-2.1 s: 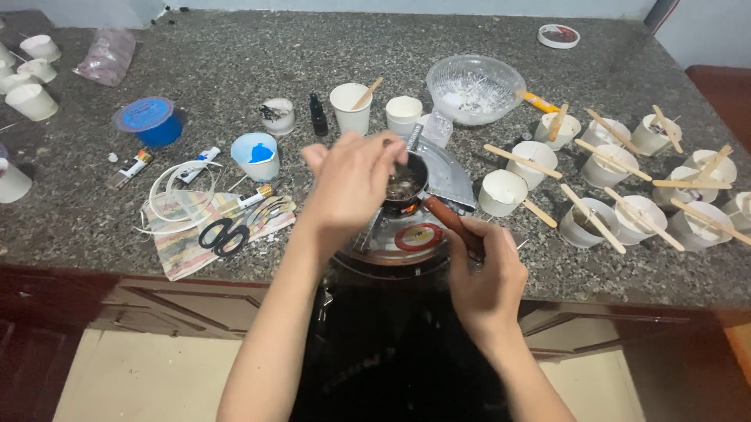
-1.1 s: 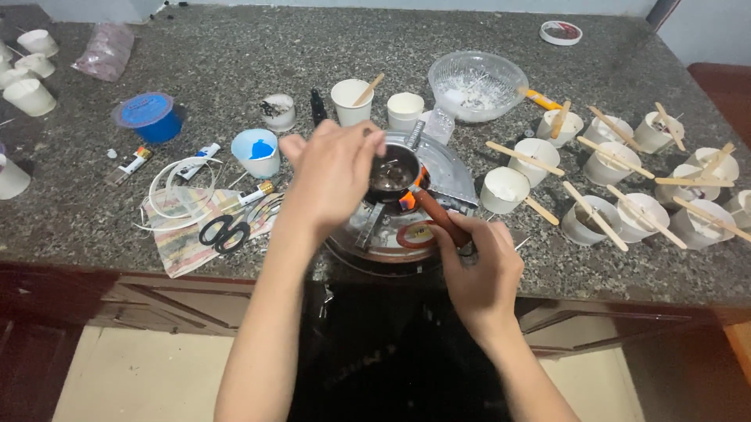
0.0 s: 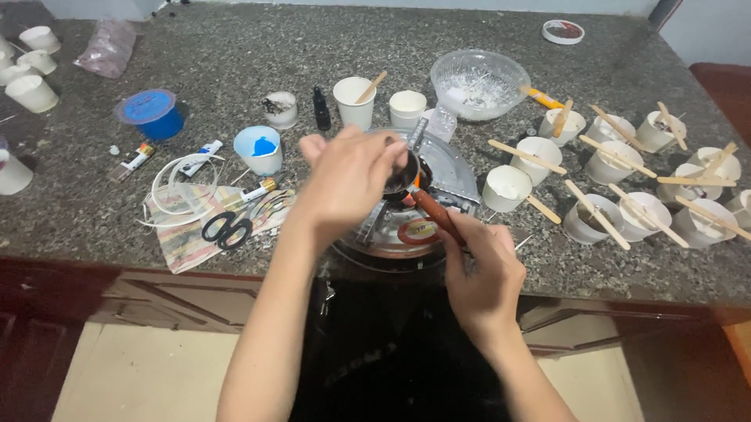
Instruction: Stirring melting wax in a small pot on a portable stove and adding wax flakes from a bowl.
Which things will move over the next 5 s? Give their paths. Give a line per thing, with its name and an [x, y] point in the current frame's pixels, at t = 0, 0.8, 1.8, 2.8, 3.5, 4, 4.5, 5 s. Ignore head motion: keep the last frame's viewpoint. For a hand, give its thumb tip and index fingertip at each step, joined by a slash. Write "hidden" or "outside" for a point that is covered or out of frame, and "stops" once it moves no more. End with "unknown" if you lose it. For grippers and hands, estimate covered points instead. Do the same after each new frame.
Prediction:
small metal pot with wooden handle: [397, 172] [393, 169] [417, 160] [426, 155] [485, 158] [510, 172] stops
metal spoon: hidden [386, 169] [404, 158] [409, 156] [362, 91] [332, 83] stops
left hand: [400, 145]/[397, 178] [385, 147]/[382, 173] [394, 135]/[397, 168] [389, 138]/[404, 151] [295, 93]/[321, 89] [262, 89]/[285, 85] [260, 85]/[287, 84] [258, 83]/[284, 83]
right hand: [441, 229]/[449, 208] [444, 226]/[451, 205] [487, 216]/[499, 203] [498, 218]/[512, 208] [568, 222]/[584, 209] [577, 223]/[587, 213] [589, 223]/[603, 205] [589, 222]/[603, 202]

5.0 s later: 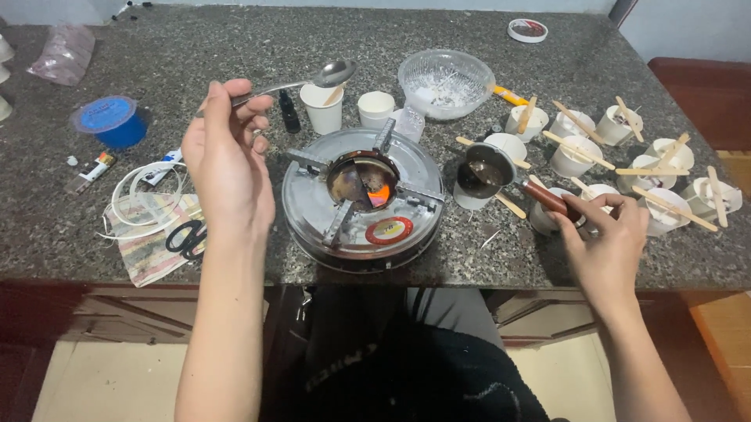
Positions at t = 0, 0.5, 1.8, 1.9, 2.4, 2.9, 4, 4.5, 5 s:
metal spoon: [293, 84] [289, 83] [275, 75] [275, 75] [263, 78] [259, 79] [384, 154] [367, 134] [414, 154]
clear plastic bowl of wax flakes: [445, 83] [445, 83] [445, 83] [445, 83] [450, 81] [478, 43] [448, 161] [424, 172] [426, 167]
left hand: [216, 87]/[245, 87] [210, 86]/[238, 86] [194, 85]/[223, 84] [195, 87]/[225, 83] [180, 87]/[214, 87] [179, 89]/[210, 86] [358, 152]/[374, 173] [344, 126]/[367, 142] [398, 150]/[421, 163]
right hand: [557, 214]/[570, 195] [557, 215]/[571, 194] [430, 194]/[458, 198] [471, 122]/[497, 121] [492, 99]/[493, 94] [511, 58]/[510, 65] [485, 227]/[497, 263] [462, 235]/[481, 265] [459, 236]/[469, 263]

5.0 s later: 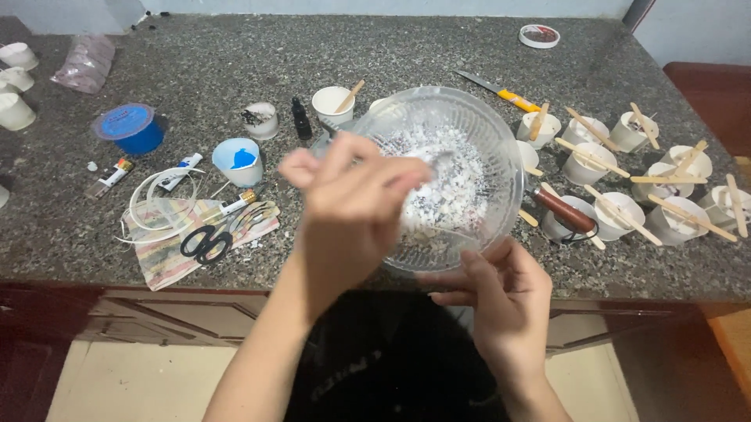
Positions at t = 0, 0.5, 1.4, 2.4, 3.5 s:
metal spoon: [422, 168] [398, 178] [397, 166] [394, 158] [382, 136]
clear plastic bowl of wax flakes: [434, 179] [447, 172] [457, 169] [499, 145] [466, 116]
left hand: [407, 164]/[429, 175] [393, 188]/[397, 199] [398, 192]/[404, 194] [362, 139]/[385, 165] [332, 112]/[365, 125]
right hand: [468, 247]/[478, 275] [478, 244]/[491, 271] [490, 242]/[502, 264] [529, 222]/[539, 241] [509, 175]/[516, 193]

